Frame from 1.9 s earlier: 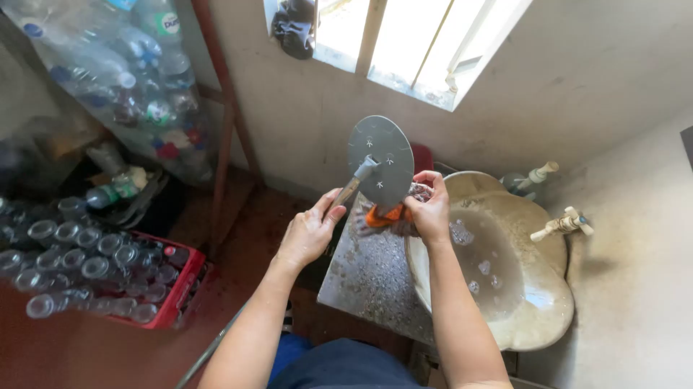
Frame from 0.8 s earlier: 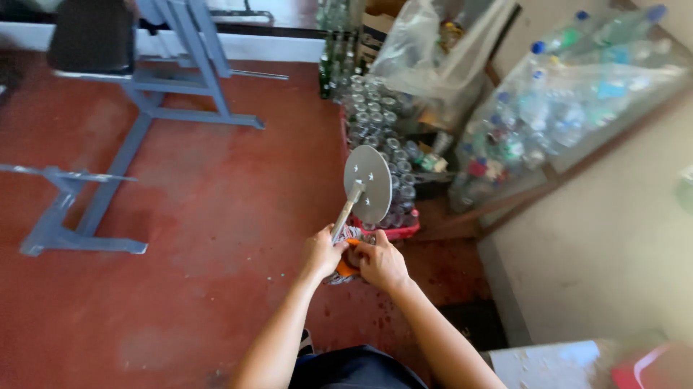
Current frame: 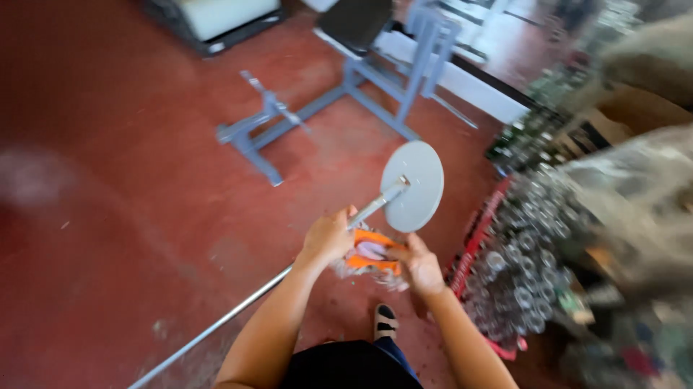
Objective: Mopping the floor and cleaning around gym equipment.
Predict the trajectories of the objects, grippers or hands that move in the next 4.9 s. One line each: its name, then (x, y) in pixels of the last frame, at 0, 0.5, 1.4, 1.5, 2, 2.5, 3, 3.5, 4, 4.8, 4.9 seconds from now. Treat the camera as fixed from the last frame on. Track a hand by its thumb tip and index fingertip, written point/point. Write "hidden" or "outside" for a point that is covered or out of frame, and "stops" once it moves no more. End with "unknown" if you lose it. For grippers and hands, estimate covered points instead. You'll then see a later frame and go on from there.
metal mop pole with gray disc: (279, 278) (251, 307) (296, 319) (293, 310) (289, 305) (295, 294) (250, 261) (145, 258) (119, 242) (184, 201) (188, 191)
orange fringed mop pad: (372, 253) (383, 221) (342, 196) (348, 197) (370, 186) (356, 168) (317, 129) (223, 112) (207, 108) (242, 97) (241, 94)
left hand: (351, 232)/(352, 220) (342, 238)/(330, 210) (399, 239)/(371, 203) (395, 229)/(366, 195) (384, 218)/(356, 199) (376, 193)/(355, 201) (327, 157)/(312, 161) (230, 140)/(191, 139) (203, 133)/(169, 133) (250, 110)/(222, 108) (251, 108)/(227, 106)
right hand: (391, 253)/(391, 246) (361, 190)/(352, 180) (369, 182)/(358, 178) (367, 177)/(372, 166) (421, 201)/(395, 213) (407, 186)/(413, 154) (354, 145)/(359, 144) (272, 141)/(275, 140) (246, 142)/(249, 131) (255, 117)/(242, 112) (253, 119)/(248, 104)

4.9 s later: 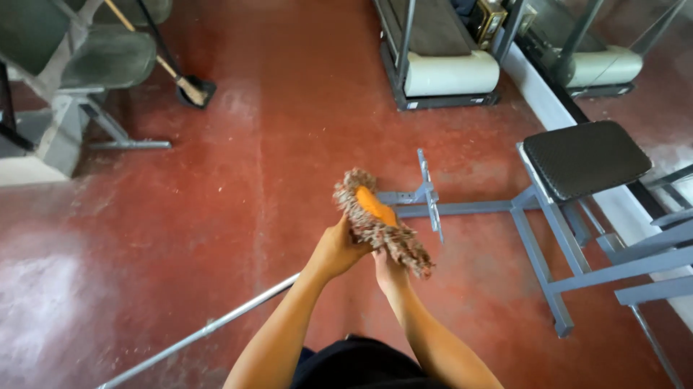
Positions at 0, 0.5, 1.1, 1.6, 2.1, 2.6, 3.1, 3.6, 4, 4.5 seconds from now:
metal mop pole with gray disc: (273, 292) (231, 244) (300, 161) (297, 160) (309, 144) (237, 195) (297, 166) (211, 209) (218, 219) (215, 212)
orange fringed mop pad: (379, 217) (363, 179) (327, 157) (324, 146) (332, 137) (318, 134) (302, 144) (301, 152) (298, 171) (308, 166)
left hand: (376, 246)/(358, 227) (342, 190)/(343, 180) (300, 163)/(311, 151) (312, 167)/(313, 138) (321, 152)/(304, 120) (313, 158)/(300, 129) (303, 179)/(294, 141) (298, 181)/(293, 143) (304, 198)/(301, 162) (300, 187)/(297, 155)
right hand: (376, 239)/(381, 221) (366, 219)/(365, 217) (315, 207)/(345, 180) (315, 176)/(345, 166) (309, 185)/(300, 197) (321, 173)/(310, 187) (305, 141)/(327, 127) (309, 127)/(315, 141) (289, 148)/(295, 143) (304, 124)/(313, 112)

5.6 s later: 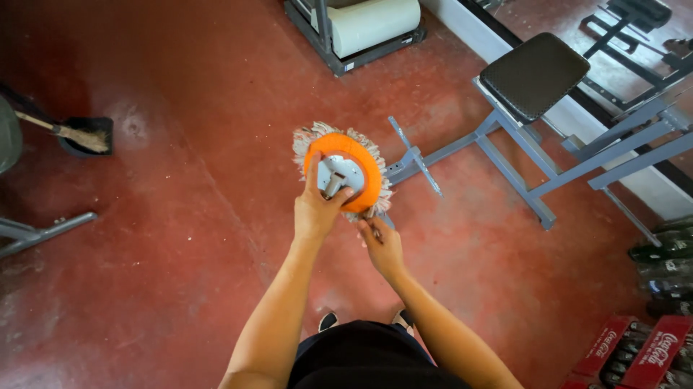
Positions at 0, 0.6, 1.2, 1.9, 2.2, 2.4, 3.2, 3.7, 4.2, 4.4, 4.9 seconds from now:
metal mop pole with gray disc: (336, 184) (376, 202) (366, 293) (364, 282) (346, 281) (343, 255) (257, 216) (176, 55) outside outside outside
orange fringed mop pad: (344, 171) (392, 194) (421, 179) (416, 190) (406, 185) (395, 163) (357, 112) (316, 82) (257, 71) (215, 57) (118, 10)
left hand: (354, 193)/(318, 156) (377, 212)/(365, 189) (378, 201)/(378, 190) (367, 220)/(364, 216) (351, 260)/(341, 245) (347, 285)/(339, 275) (303, 178)/(299, 176) (281, 87)/(277, 92) (275, 49)/(270, 49) (239, 44)/(235, 40) (211, 27)/(212, 23)
right hand: (363, 222)/(365, 234) (346, 247)/(344, 240) (408, 221)/(387, 248) (411, 197)/(403, 214) (402, 189)/(387, 205) (395, 169)/(382, 185) (326, 145)/(324, 144) (252, 43)/(238, 30) outside outside outside

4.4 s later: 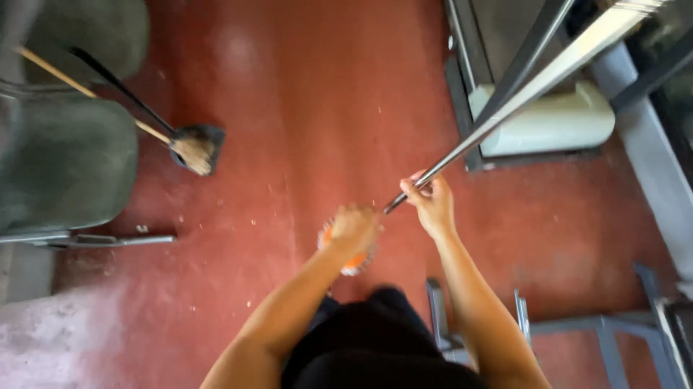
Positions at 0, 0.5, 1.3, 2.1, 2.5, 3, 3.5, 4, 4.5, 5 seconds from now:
metal mop pole with gray disc: (449, 158) (423, 165) (419, 6) outside outside outside outside outside outside outside
orange fringed mop pad: (346, 251) (261, 152) outside outside outside outside outside outside outside outside
left hand: (380, 229)/(376, 221) (354, 177)/(357, 171) (363, 28)/(370, 24) outside outside outside outside outside outside outside
right hand: (403, 186)/(414, 182) (374, 156)/(375, 159) outside outside outside outside outside outside outside outside

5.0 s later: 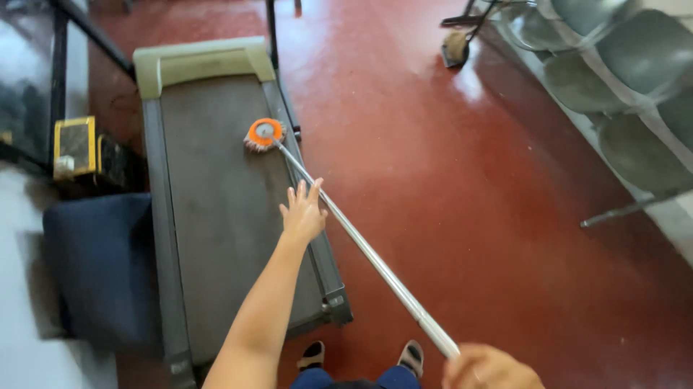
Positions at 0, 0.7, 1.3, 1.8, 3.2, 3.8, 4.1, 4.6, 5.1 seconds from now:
metal mop pole with gray disc: (352, 232) (356, 235) (440, 353) (270, 236) (278, 341) (231, 238) (279, 284) outside (214, 385)
orange fringed mop pad: (264, 134) (247, 126) (269, 245) (138, 122) (132, 196) (90, 113) (90, 183) outside (5, 269)
left hand: (320, 216)/(318, 181) (319, 303)/(310, 276) (394, 340)/(394, 304) (240, 324)/(230, 292) (307, 290)/(296, 311) (264, 205)/(257, 218) (297, 242)/(293, 257) outside (252, 318)/(242, 339)
right hand: (470, 378)/outside (368, 256)/(372, 276) outside (293, 255)/(298, 279) outside (198, 279)/(220, 303) (279, 345)/(286, 360) outside outside

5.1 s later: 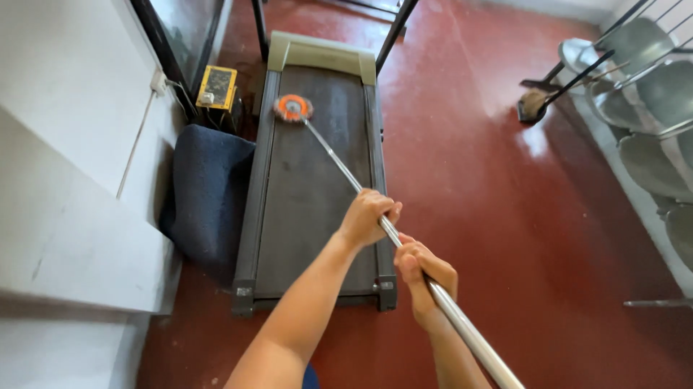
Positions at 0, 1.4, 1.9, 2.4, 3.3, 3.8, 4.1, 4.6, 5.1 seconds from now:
metal mop pole with gray disc: (390, 230) (405, 224) outside (346, 339) (315, 315) outside outside outside outside
orange fringed mop pad: (292, 108) (296, 88) (283, 262) (213, 197) (211, 180) outside outside (251, 297) outside
left hand: (398, 208)/(386, 222) (397, 204)/(391, 212) (444, 343)/(434, 353) (360, 296)/(347, 299) (314, 313)/(307, 269) outside outside outside outside
right hand: (408, 261)/(413, 287) (421, 246)/(417, 265) outside outside (325, 335)/(327, 364) outside unknown

